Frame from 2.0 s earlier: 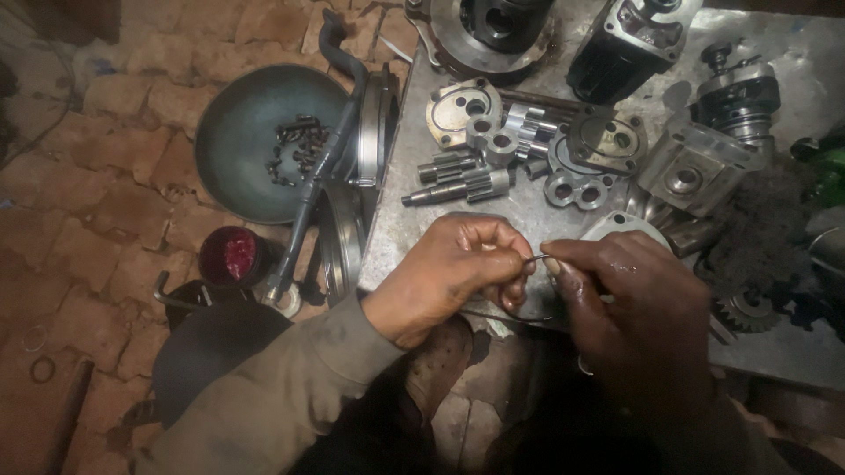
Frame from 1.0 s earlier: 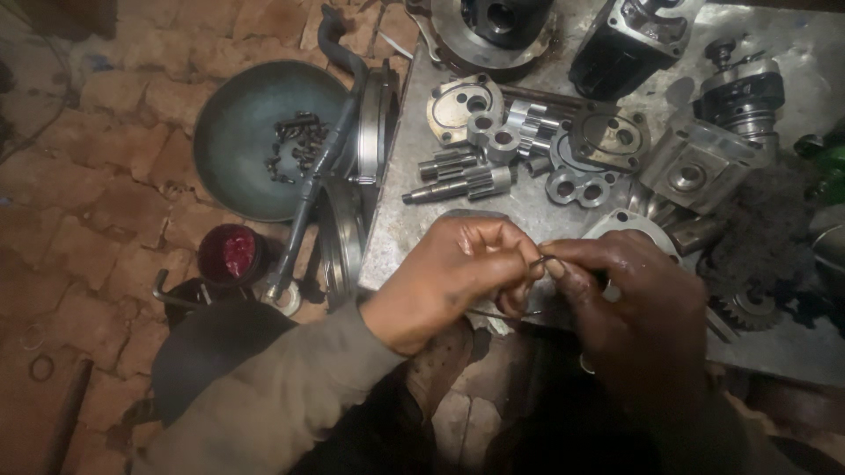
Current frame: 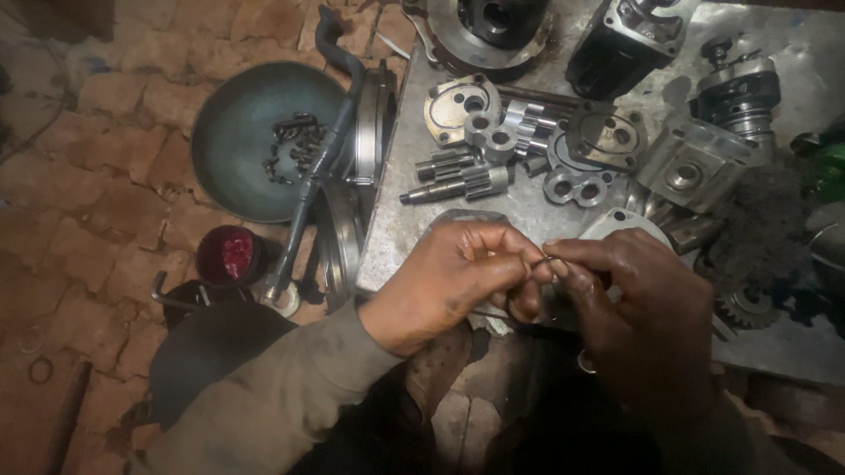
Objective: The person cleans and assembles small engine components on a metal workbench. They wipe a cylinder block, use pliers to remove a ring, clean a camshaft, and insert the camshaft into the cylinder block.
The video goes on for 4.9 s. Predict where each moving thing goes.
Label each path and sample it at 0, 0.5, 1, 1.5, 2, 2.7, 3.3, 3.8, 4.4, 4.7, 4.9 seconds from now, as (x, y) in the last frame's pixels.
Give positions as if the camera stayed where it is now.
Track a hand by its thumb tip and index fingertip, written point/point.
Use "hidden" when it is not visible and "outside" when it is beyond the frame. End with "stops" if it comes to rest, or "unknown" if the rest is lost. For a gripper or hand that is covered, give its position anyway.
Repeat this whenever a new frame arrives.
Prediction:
thin black rubber O-ring: (543, 277) (545, 280) (548, 280) (553, 279) (563, 284) (580, 284) (583, 283) (571, 284) (631, 253) (595, 259) (587, 258)
left hand: (523, 259)/(539, 274) (529, 261)/(543, 283) (527, 261)/(545, 286) (530, 259)/(546, 280) (539, 261)/(555, 288) (558, 268)/(574, 287) (557, 277)/(579, 280) (557, 253)/(578, 264) (570, 264)/(567, 272) (575, 268)/(583, 247) (565, 279)/(568, 273)
right hand: (563, 262)/(561, 249) (563, 267)/(562, 252) (567, 269)/(566, 252) (572, 275)/(571, 251) (586, 282)/(579, 258) (598, 278)/(598, 257) (605, 269)/(604, 257) (607, 270)/(604, 253) (669, 246)/(663, 225) (615, 267)/(609, 253) (614, 262)/(605, 251)

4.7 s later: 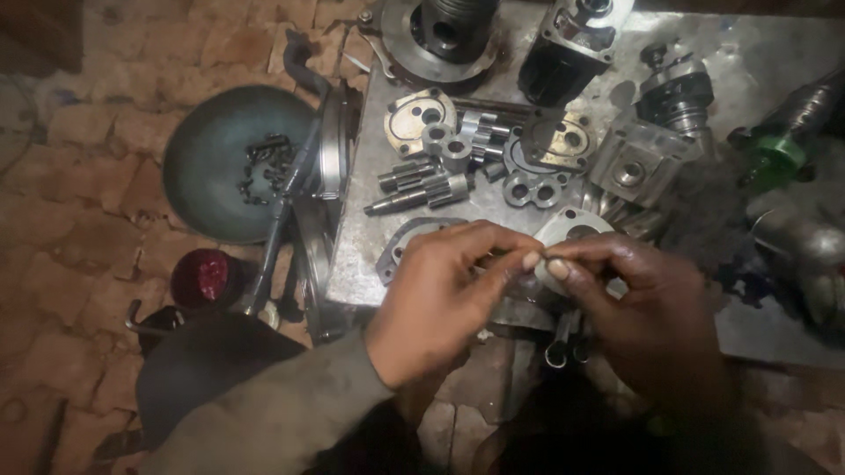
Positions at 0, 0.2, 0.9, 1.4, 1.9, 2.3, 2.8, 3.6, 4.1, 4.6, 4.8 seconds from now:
thin black rubber O-ring: (545, 261) (539, 261) (520, 287) (519, 304) (519, 305) (519, 305) (519, 309) (517, 308) (517, 306) (515, 301) (513, 300)
left hand: (525, 271)/(532, 250) (519, 282)/(523, 276) (494, 308)/(498, 280) (496, 333)/(503, 295) (496, 329)/(503, 295) (497, 327)/(501, 297) (490, 328)/(503, 295) (490, 319)/(503, 296) (492, 320)/(497, 297) (487, 315)/(495, 289) (487, 316)/(492, 288)
right hand: (566, 267)/(560, 255) (564, 263)/(556, 253) (542, 299)/(533, 293) (536, 314)/(532, 318) (542, 314)/(535, 324) (537, 317)/(530, 327) (534, 319)/(530, 330) (538, 321)/(530, 328) (533, 321)/(532, 326) (532, 314)/(522, 319) (537, 313)/(519, 320)

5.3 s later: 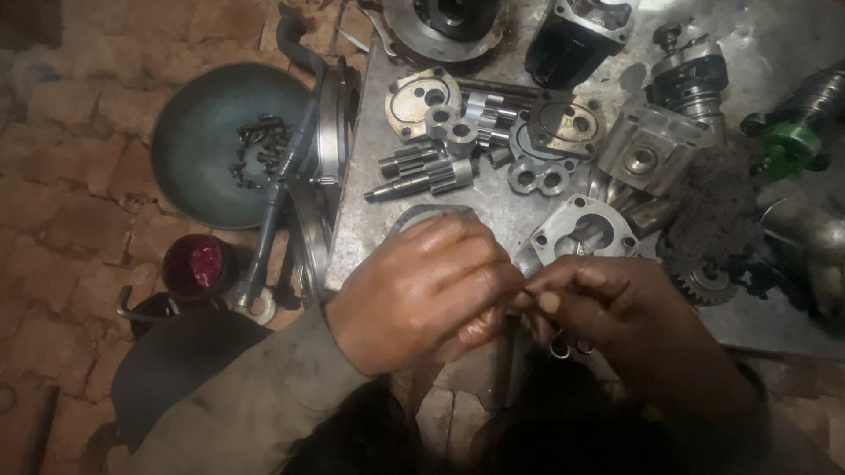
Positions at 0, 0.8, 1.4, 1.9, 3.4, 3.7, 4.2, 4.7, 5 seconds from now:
thin black rubber O-ring: (524, 289) (531, 271) (535, 250) (500, 225) (506, 208) stops
dark grey cleaning rag: (714, 208) (714, 208) (714, 208) (714, 208) (739, 209) (769, 199) (398, 216) (397, 224) (423, 222)
left hand: (500, 301)/(508, 275) (501, 291)/(512, 270) (489, 267)/(512, 251) (376, 192)/(382, 155) (423, 240)/(404, 177) (391, 256)/(369, 191) (438, 294)/(386, 218) (427, 291)/(391, 220) (431, 291)/(392, 220)
right hand: (546, 304)/(529, 309) (561, 279)/(541, 270) (569, 257)/(553, 261) (523, 229)/(515, 216) (697, 211)/(750, 178) (792, 172)/outside (439, 240)/(434, 204) (423, 250)/(428, 233) (446, 249)/(456, 240)

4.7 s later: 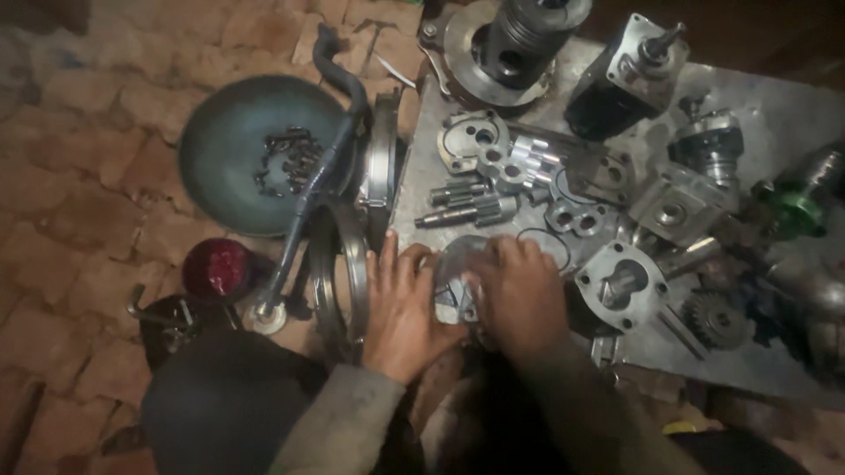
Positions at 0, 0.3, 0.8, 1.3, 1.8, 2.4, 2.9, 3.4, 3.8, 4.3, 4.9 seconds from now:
thin black rubber O-ring: (544, 248) (544, 248) (544, 248) (544, 248) (544, 248) (544, 248) (544, 248) (544, 248) (566, 254) (600, 262) (620, 340)
dark grey cleaning rag: (465, 261) (488, 260) (476, 258) (509, 273) (489, 293) (475, 302) (484, 302) (755, 256) (712, 291) (725, 281) (725, 281)
left hand: (465, 324)/(437, 251) (468, 324)/(437, 251) (466, 326)/(441, 255) (475, 327)/(445, 248) (470, 326)/(445, 249) (467, 326)/(446, 250) (467, 325)/(444, 249) (518, 305)/(511, 264) (533, 237)/(529, 234) (577, 257)/(565, 250) (623, 365)/(626, 342)
right hand: (468, 284)/(473, 267) (490, 284)/(499, 276) (479, 287)/(482, 275) (530, 298)/(522, 279) (508, 308)/(503, 296) (472, 339)/(469, 316) (486, 348)/(484, 311) (830, 261)/(840, 248) (770, 284)/(784, 275) (726, 299)/(719, 266) (630, 343)/(613, 347)

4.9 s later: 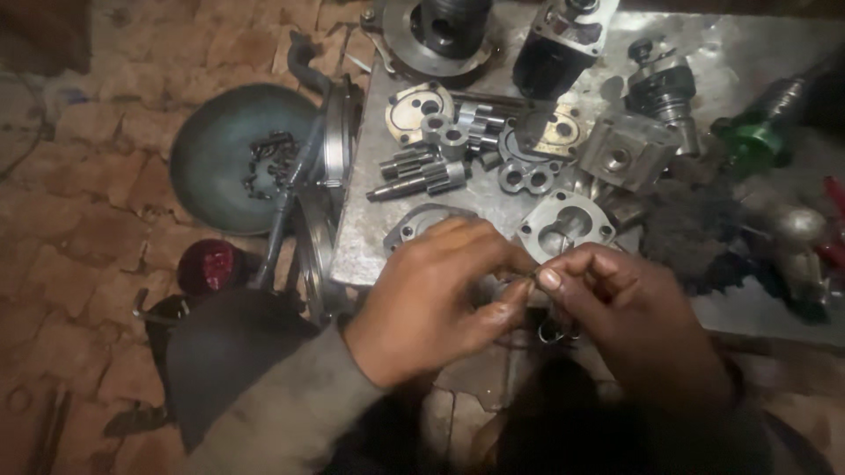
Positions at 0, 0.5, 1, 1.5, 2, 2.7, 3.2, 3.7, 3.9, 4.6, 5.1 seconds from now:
thin black rubber O-ring: (533, 278) (521, 282) (522, 284) (519, 291) (525, 296) (521, 305) (519, 301) (512, 305) stops
left hand: (516, 294)/(514, 271) (504, 290)/(507, 272) (499, 293)/(508, 272) (502, 299)/(510, 278) (500, 301)/(508, 281) (516, 330)/(513, 296) (498, 308)/(508, 301) (498, 318)/(509, 306) (499, 312)/(508, 305) (499, 319)/(508, 304) (500, 308)/(510, 304)
right hand: (550, 283)/(540, 291) (538, 300)/(538, 294) (544, 296)/(537, 305) (539, 304)/(537, 307) (543, 298)/(538, 320) (548, 311)/(546, 330) (537, 314)/(536, 297) (524, 314)/(529, 296) (525, 311)/(529, 296) stops

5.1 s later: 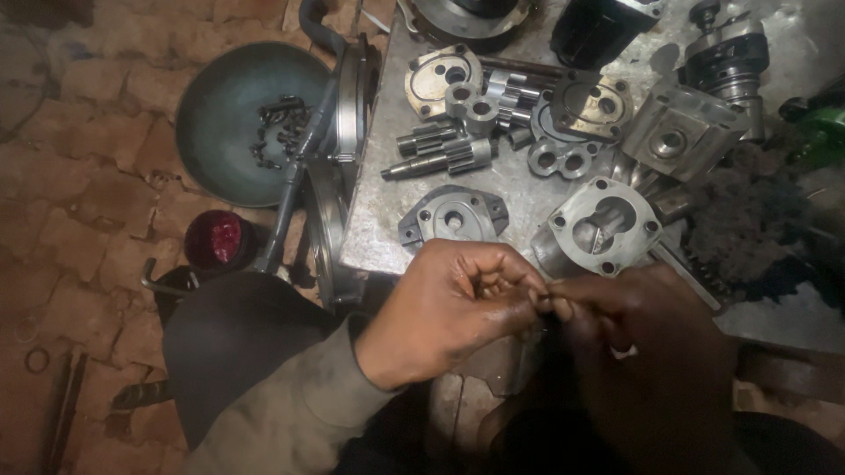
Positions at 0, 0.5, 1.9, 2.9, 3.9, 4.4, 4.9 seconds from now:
thin black rubber O-ring: (548, 301) (551, 302) (543, 307) (549, 304) (544, 301) (539, 284) (545, 297)
left hand: (534, 305)/(545, 300) (536, 313)/(547, 293) (531, 301)/(544, 296) (532, 302)/(544, 293) (529, 301)/(544, 295) (533, 316)/(543, 279) (532, 305)/(533, 290)
right hand: (563, 303)/(573, 292) (569, 293)/(569, 285) (569, 297)/(576, 281) (563, 298)/(565, 283) (562, 302)/(564, 286) (568, 290)/(578, 281) (565, 305)/(557, 310)

